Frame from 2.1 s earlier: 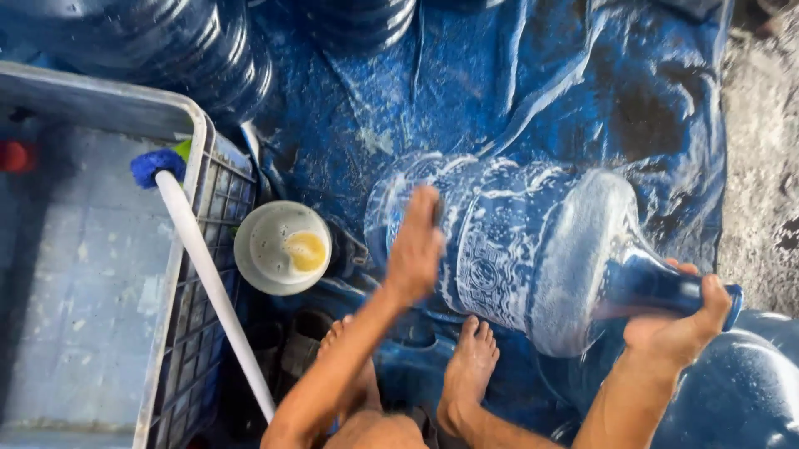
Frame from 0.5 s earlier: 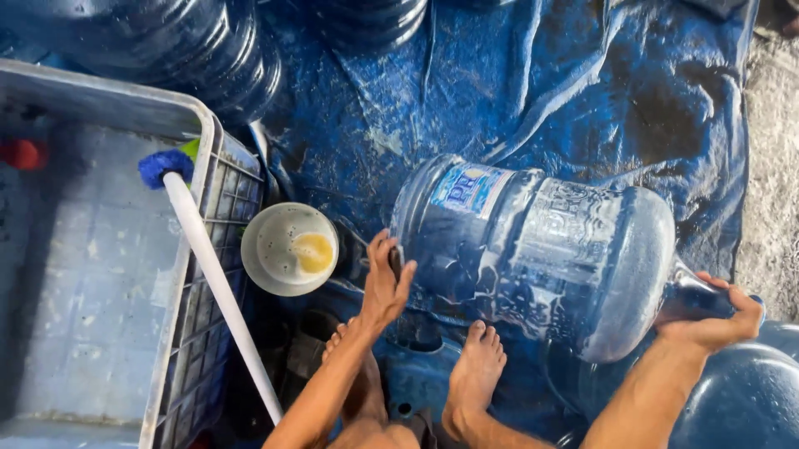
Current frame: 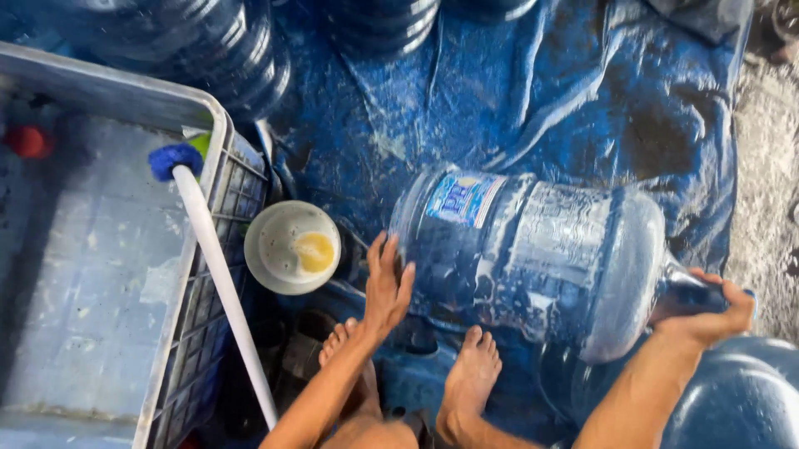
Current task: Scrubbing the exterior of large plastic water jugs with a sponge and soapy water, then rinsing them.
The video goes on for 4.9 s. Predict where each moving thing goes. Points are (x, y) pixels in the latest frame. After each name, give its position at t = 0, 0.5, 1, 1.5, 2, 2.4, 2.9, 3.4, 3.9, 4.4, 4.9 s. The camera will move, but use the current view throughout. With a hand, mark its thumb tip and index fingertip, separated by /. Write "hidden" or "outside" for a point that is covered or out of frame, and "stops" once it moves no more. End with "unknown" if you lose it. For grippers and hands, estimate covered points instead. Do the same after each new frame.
large blue plastic water jug: (547, 258) (553, 251) (548, 264) (554, 251) (550, 250) (554, 230) (544, 267) (548, 269) (531, 261) (538, 245) (537, 253)
small dark hand scrub brush: (397, 267) (394, 272) (388, 279) (394, 258) (395, 244) (391, 224) (393, 258) (396, 235) (384, 259) (298, 241) (431, 207)
left hand: (411, 269)/(393, 238) (420, 285)/(392, 242) (411, 286)/(377, 246) (413, 269)/(387, 229) (408, 252)/(396, 215) (402, 218)/(387, 181) (414, 264)/(387, 225) (399, 227)/(397, 202) (384, 250)/(387, 232) (311, 249)/(298, 234) (440, 215)/(442, 173)
right hand: (736, 292)/(718, 281) (748, 265)/(724, 260) (737, 295)/(737, 276) (731, 294)/(709, 278) (740, 284)/(718, 269) (756, 281)/(745, 265) (736, 270)/(719, 265) (733, 265)/(711, 260) (708, 273)/(696, 274) (743, 264)/(719, 260) (730, 271)/(715, 260)

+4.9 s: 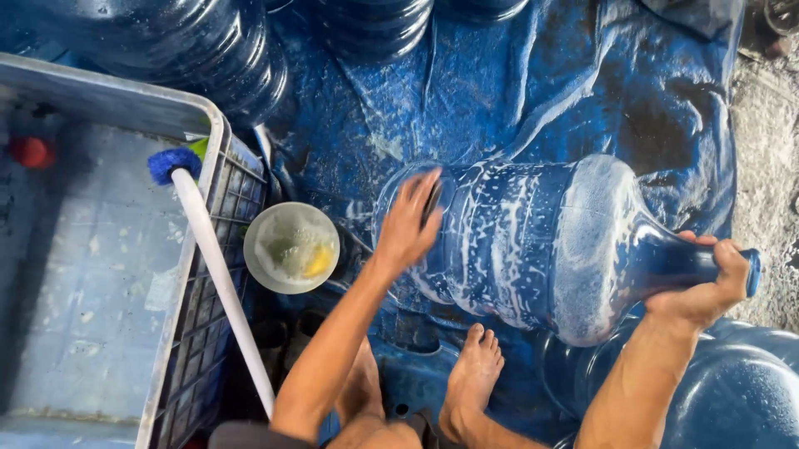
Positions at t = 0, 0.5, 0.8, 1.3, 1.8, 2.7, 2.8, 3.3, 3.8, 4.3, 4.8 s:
large blue plastic water jug: (537, 243) (540, 246) (540, 252) (540, 248) (547, 243) (524, 254) (525, 243) (536, 240) (536, 226) (526, 265) (529, 257)
small dark hand scrub brush: (429, 202) (423, 217) (436, 237) (448, 243) (476, 197) (481, 173) (482, 233) (494, 241) (517, 259) (495, 175) (486, 213)
left hand: (438, 210)/(439, 168) (436, 228)/(422, 184) (444, 254)/(438, 212) (461, 266)/(443, 223) (481, 216)/(480, 162) (485, 180)/(479, 149) (490, 264)/(480, 210) (500, 267)/(496, 210) (530, 288)/(517, 237) (498, 187)/(497, 158) (492, 236)/(490, 186)
right hand: (728, 252)/(713, 243) (734, 252)/(731, 246) (737, 250)/(715, 245) (741, 242)/(720, 240) (751, 244)/(725, 240) (710, 260)/(697, 250) (716, 250)/(703, 247) (712, 258)/(715, 250) (711, 245)/(700, 240) (693, 266)/(716, 255) (703, 275)/(723, 258)

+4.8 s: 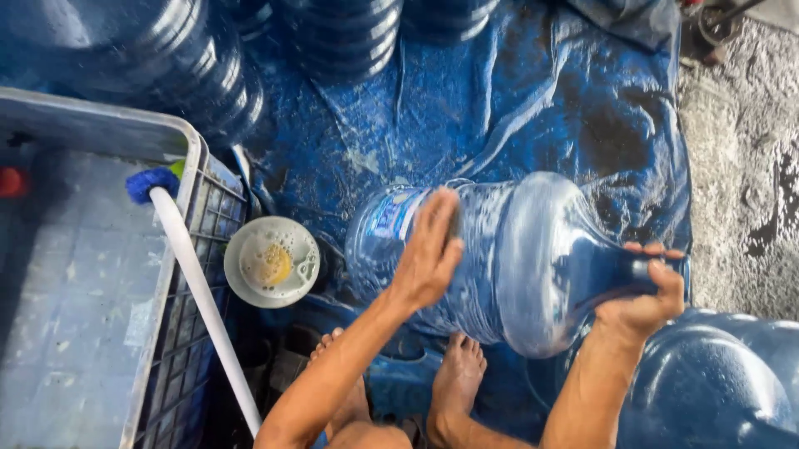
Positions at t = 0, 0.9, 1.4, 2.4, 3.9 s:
large blue plastic water jug: (499, 262) (512, 245) (512, 241) (519, 257) (507, 259)
small dark hand scrub brush: (452, 221) (421, 246) (414, 247) (406, 208) (469, 171)
left hand: (459, 242)/(454, 195) (430, 260)/(419, 224) (425, 267)/(411, 229) (407, 216)/(399, 183) (469, 185)/(474, 162)
right hand: (658, 272)/(676, 256) (693, 266)/(695, 259) (680, 276)/(700, 256) (690, 282)/(710, 267) (671, 266)/(680, 252)

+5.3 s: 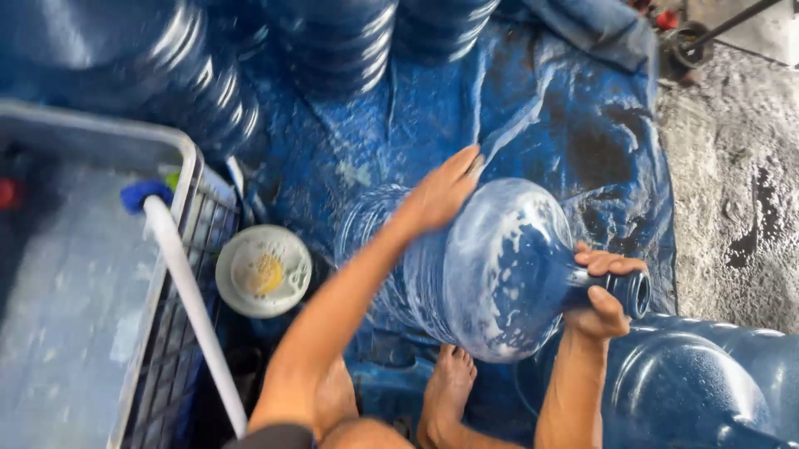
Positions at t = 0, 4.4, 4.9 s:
large blue plastic water jug: (481, 268) hidden (437, 238)
small dark hand scrub brush: (474, 167) (327, 323) (327, 323)
lime green plastic mug: (171, 180) (142, 145) (341, 85)
left hand: (468, 187)/(472, 167) (106, 217)/(58, 190) (368, 133)/(302, 66)

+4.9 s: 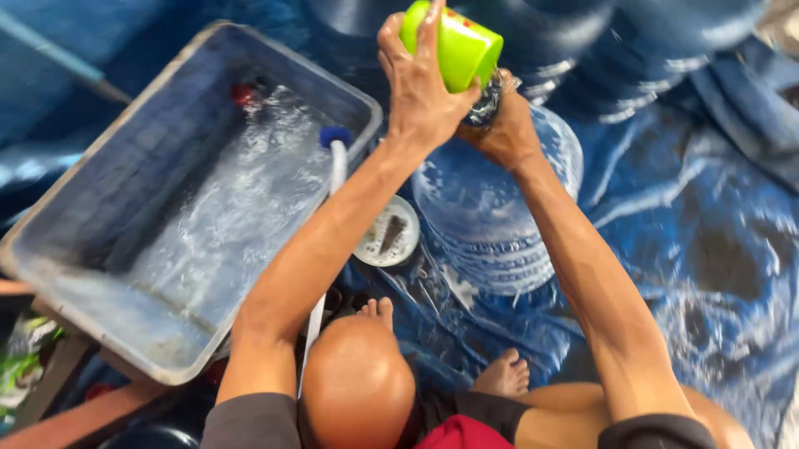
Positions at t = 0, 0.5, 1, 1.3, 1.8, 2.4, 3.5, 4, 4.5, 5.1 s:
large blue plastic water jug: (499, 193) (526, 163) (577, 195) (544, 181) (461, 174) (462, 162) (565, 210) (517, 203) (510, 209) (625, 240)
lime green plastic mug: (454, 45) (227, 76) (208, 258) (186, 198) (316, 15) outside (196, 168) (425, 43) (519, 56) (169, 222)
left hand: (469, 84)/(440, 7) (245, 103)/(174, 59) (207, 264)/(208, 265) (187, 220)/(197, 192) (314, 43)/outside (345, 37)/(301, 28) (193, 194)/(204, 170) (411, 69)/outside (477, 114)/(562, 40) (194, 226)/(133, 207)
right hand: (456, 128)/(480, 74) (542, 75)/(572, 52) (697, 136)/(699, 125) (602, 101)/(621, 90) (382, 95)/(425, 65) (393, 73)/(435, 40) (648, 149)/(657, 130) (475, 153)/(492, 118) (454, 153)/(505, 89) (773, 222)/(778, 218)

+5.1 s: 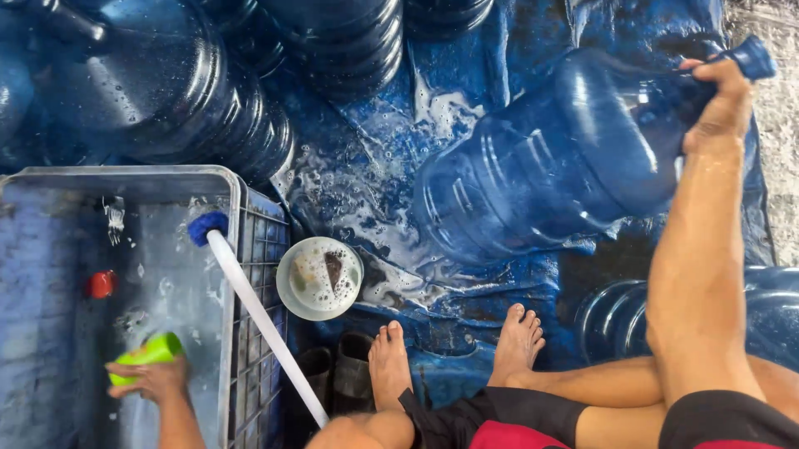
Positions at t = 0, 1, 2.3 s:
large blue plastic water jug: (568, 156) (430, 207) (459, 157)
lime green plastic mug: (146, 358) (148, 156) (179, 403)
left hand: (172, 347)/(103, 364) (117, 173)/(147, 146) (192, 380)/(137, 417)
right hand: (702, 66)/(707, 56) (347, 166)/(346, 111) (427, 112)/(455, 74)

